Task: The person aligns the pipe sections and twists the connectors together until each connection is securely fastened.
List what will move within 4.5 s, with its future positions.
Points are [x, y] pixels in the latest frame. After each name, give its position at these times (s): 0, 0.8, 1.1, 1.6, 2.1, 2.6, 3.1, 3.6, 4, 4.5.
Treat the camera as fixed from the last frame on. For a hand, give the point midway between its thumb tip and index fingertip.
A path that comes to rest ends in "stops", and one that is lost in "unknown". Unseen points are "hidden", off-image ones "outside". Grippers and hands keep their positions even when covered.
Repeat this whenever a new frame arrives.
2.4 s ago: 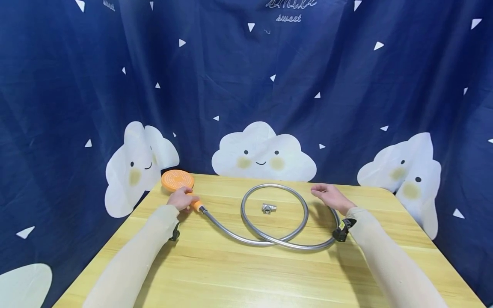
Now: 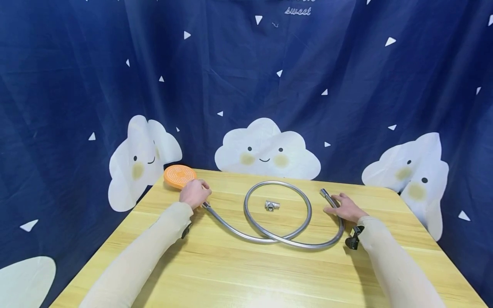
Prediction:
left hand: [206, 191] [233, 187] [246, 188] [263, 198] [267, 201] [269, 206] stops

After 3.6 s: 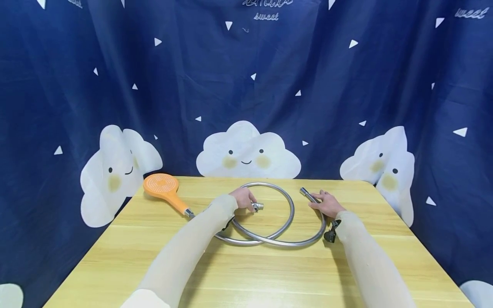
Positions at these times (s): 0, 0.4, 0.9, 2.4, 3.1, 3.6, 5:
right hand: [310, 200] [310, 199] [310, 199] [305, 197] [306, 192] [306, 194] [292, 189]

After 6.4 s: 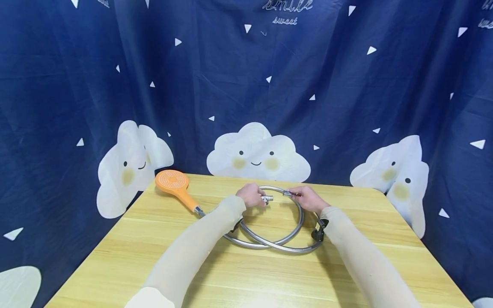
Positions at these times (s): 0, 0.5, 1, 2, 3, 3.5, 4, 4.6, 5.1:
left hand: [265, 202] [266, 202] [269, 202] [273, 203] stops
right hand: [288, 194] [285, 196] [283, 198] [283, 200] [281, 203] [284, 203] stops

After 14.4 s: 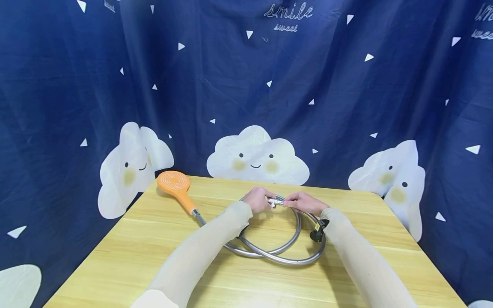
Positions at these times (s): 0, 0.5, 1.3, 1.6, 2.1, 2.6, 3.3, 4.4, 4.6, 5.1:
small chrome valve connector: [274, 203] [274, 202] [273, 201] [273, 201] [274, 202] [275, 200] [284, 193] [298, 192] [300, 192] [303, 195]
right hand: [283, 207] [283, 207] [283, 205] [281, 206] [283, 206] [283, 205] [293, 201] [306, 204] [308, 204] [311, 206]

